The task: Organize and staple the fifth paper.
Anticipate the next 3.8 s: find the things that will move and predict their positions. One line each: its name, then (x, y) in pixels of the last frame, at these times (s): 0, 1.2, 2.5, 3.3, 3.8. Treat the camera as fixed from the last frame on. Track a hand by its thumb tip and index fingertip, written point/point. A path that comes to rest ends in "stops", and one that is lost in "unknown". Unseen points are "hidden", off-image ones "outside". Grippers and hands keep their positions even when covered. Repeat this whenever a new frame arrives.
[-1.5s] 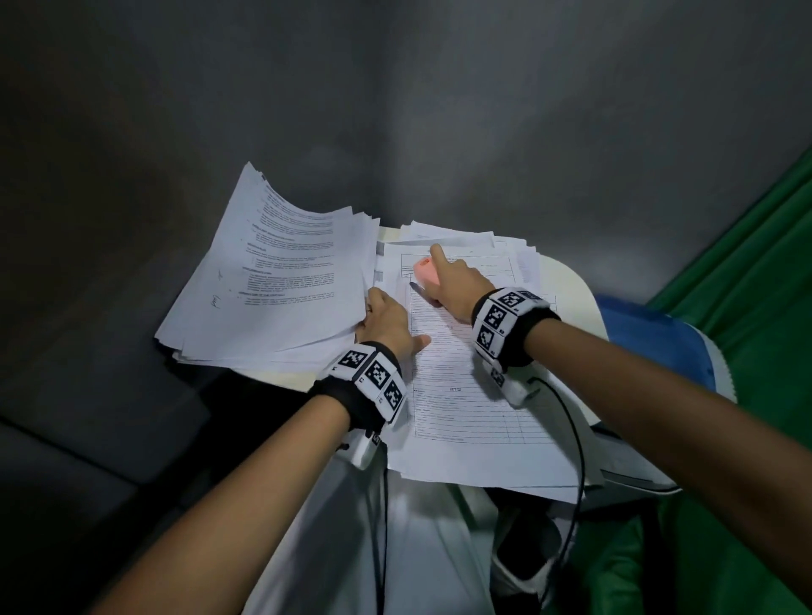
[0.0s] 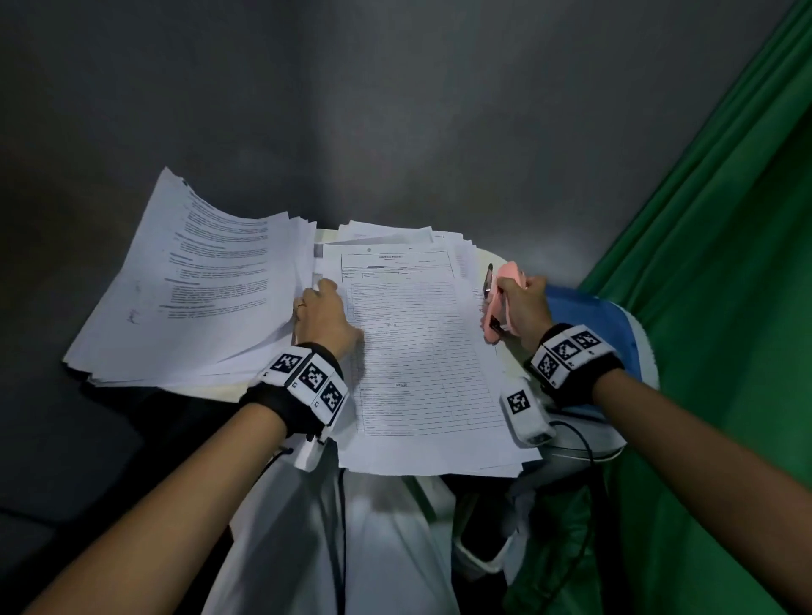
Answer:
pink stapler: (500, 299) (467, 290) (466, 281) (464, 269) (506, 300)
set of forms with a finely ruled table: (412, 359) (412, 359) (435, 379) (439, 378) (450, 379)
left hand: (363, 335)/(332, 285) (387, 342)/(334, 277) (431, 334)/(396, 271) (426, 332)/(411, 273) (431, 330)/(398, 299)
right hand: (500, 279)/(516, 281) (458, 291)/(479, 280) (463, 284)/(481, 267) (467, 261)/(487, 260) (500, 280)/(516, 280)

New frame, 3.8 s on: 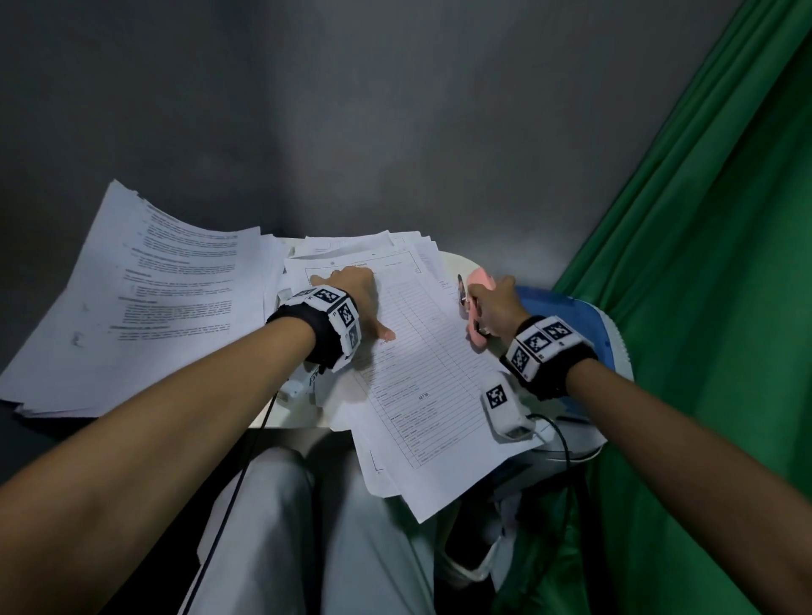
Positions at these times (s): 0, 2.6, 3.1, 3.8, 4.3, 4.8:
pink stapler: (477, 304) hidden hidden (433, 322) (428, 306) (466, 210)
set of forms with a finely ruled table: (425, 387) (300, 403) (300, 403) (363, 393) (363, 342) (370, 215)

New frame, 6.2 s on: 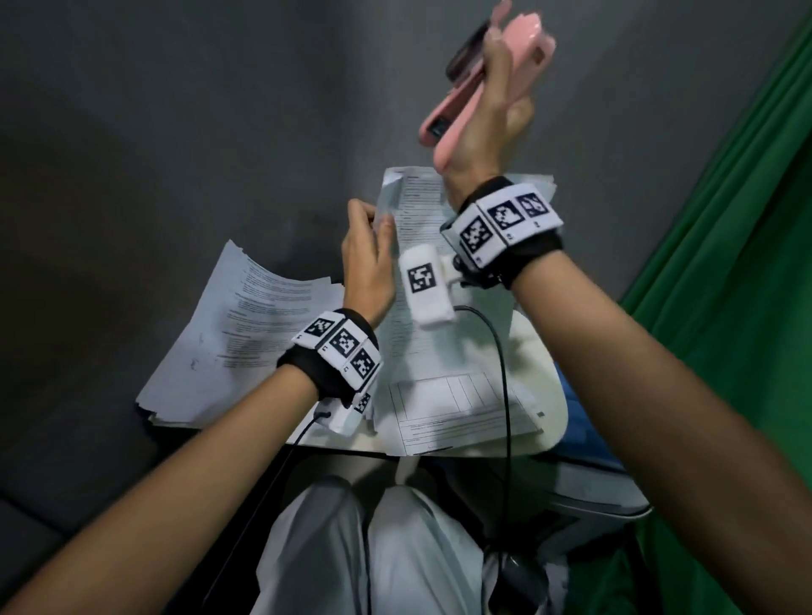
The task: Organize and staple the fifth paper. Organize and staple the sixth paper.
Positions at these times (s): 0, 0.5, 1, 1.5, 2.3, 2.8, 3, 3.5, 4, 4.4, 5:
pink stapler: (488, 86) (434, 104) (417, 114) (467, 79) (487, 333) (483, 362) (485, 362) (502, 305) (446, 341) (431, 339) (413, 325)
set of forms with a finely ruled table: (444, 266) (455, 272) (465, 289) (354, 293) (250, 345) stops
set of hole-punched purchase request forms: (450, 408) (450, 408) (450, 408) (450, 408) (450, 408) (450, 408) (442, 369) (467, 381) (460, 410) stops
left hand: (389, 212)/(382, 227) (384, 201)/(379, 221) (385, 211)/(378, 230) (300, 296)/(290, 284) (339, 346)/(333, 328) (389, 351)/(355, 337) (386, 346)/(371, 343) (399, 335)/(382, 323) (407, 378)/(406, 360) (410, 366)/(387, 341) (407, 369)/(388, 338)
right hand: (478, 42)/(472, 63) (417, 72)/(409, 107) (394, 87)/(390, 120) (457, 30)/(448, 65) (456, 346)/(469, 348) (459, 386)/(469, 381) (460, 385)/(468, 381) (483, 292)/(482, 306) (432, 334)/(441, 334) (422, 332)/(433, 327) (411, 325)/(427, 316)

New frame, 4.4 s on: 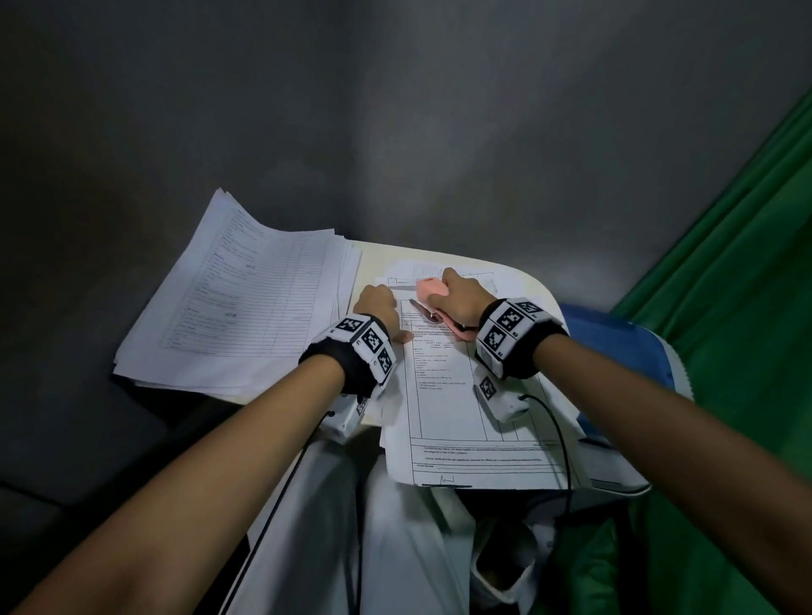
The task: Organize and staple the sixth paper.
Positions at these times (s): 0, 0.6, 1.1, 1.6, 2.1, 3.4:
pink stapler: (439, 304) (420, 288) (481, 287) (512, 318) (501, 297) (519, 287)
set of hole-punched purchase request forms: (467, 391) (464, 386) (462, 381) (471, 383) (478, 383) (481, 380)
left hand: (414, 333)/(390, 303) (411, 335)/(392, 300) (412, 336)/(386, 302) (441, 348)/(453, 322) (428, 343)/(465, 322) (481, 307)/(459, 285)
right hand: (429, 296)/(442, 290) (418, 287)/(436, 278) (480, 271)/(498, 272) (507, 309)/(521, 305) (501, 292)/(522, 281) (507, 290)/(523, 282)

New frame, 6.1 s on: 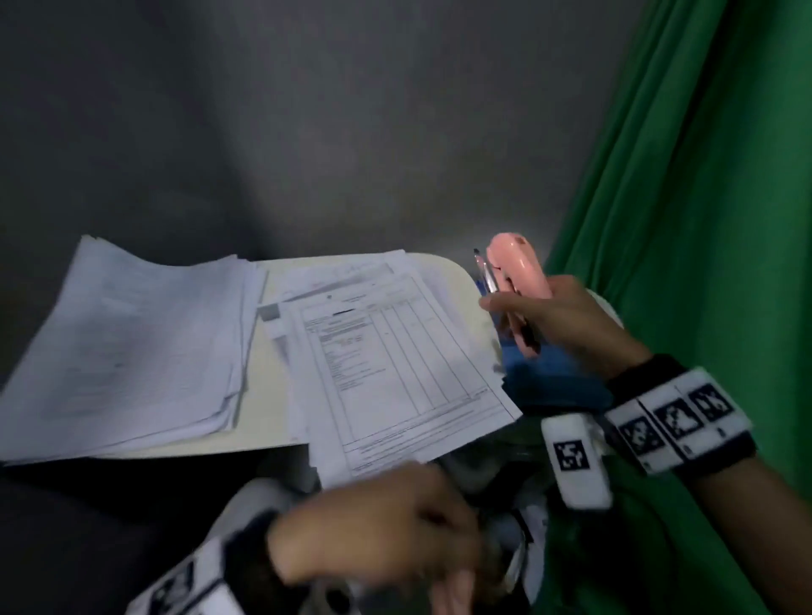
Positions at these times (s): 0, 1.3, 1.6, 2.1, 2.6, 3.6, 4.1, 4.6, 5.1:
pink stapler: (516, 285) (447, 267) (458, 211) (420, 215) (470, 203) (471, 238) (429, 223) outside (279, 7)
set of hole-punched purchase request forms: (393, 368) (377, 330) (352, 221) (340, 217) (404, 208) (382, 248) (346, 221) (352, 214) (349, 195)
left hand: (461, 523)/(442, 565) (323, 317)/(283, 293) (271, 214)/(255, 191) (283, 204)/(249, 182) (301, 261)/(278, 243) (310, 241)/(287, 202) (282, 209)/(257, 193) (273, 174)/(265, 160) (281, 170)/(270, 169)
right hand: (482, 303)/(495, 310) (416, 274)/(423, 277) (415, 213)/(434, 220) (380, 238)/(402, 213) (431, 215)/(448, 214) (435, 251)/(447, 247) (387, 244)/(403, 221) outside outside/(235, 9)

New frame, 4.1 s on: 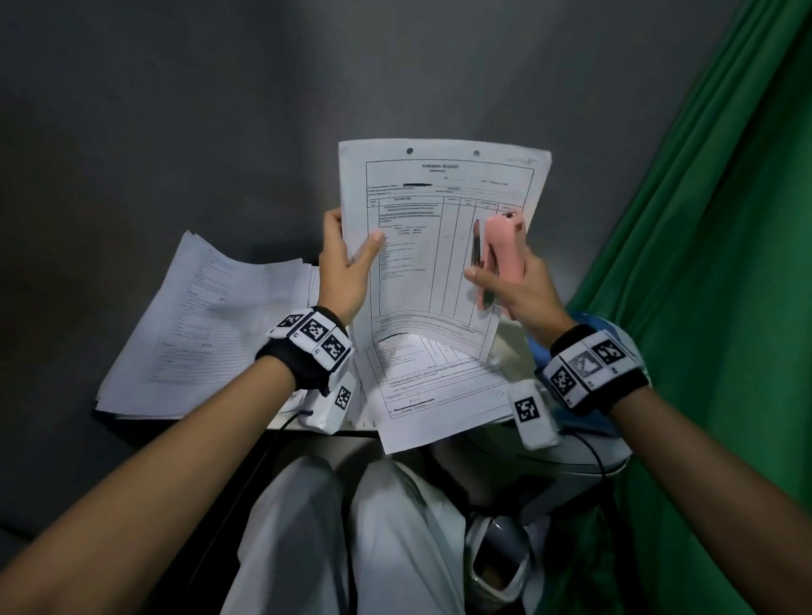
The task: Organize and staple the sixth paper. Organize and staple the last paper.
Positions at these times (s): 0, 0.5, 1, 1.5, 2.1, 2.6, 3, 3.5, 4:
pink stapler: (501, 256) (593, 91) (424, 89) (399, 86) (503, 31) (490, 273) (486, 337) (504, 290) (432, 309)
set of hole-punched purchase request forms: (431, 247) (441, 243) (443, 229) (448, 231) (314, 272) (246, 333) (215, 335) stops
set of forms with a filled-in table: (438, 393) (438, 393) (438, 393) (438, 393) (438, 393) (438, 393) (422, 348) (445, 371) (437, 387)
left hand: (378, 231)/(357, 215) (380, 204)/(372, 191) (388, 202)/(379, 200) (383, 204)/(373, 194) (260, 241)/(248, 227) (199, 326)/(209, 275) (392, 342)/(356, 335) (384, 348)/(374, 329) (401, 337)/(365, 310)
right hand: (465, 270)/(477, 252) (540, 60)/(563, 66) (396, 59)/(393, 89) (363, 50)/(369, 89) outside/(476, 12) (466, 255)/(470, 267) (452, 347)/(481, 343) (475, 288)/(483, 299) (419, 310)/(433, 309)

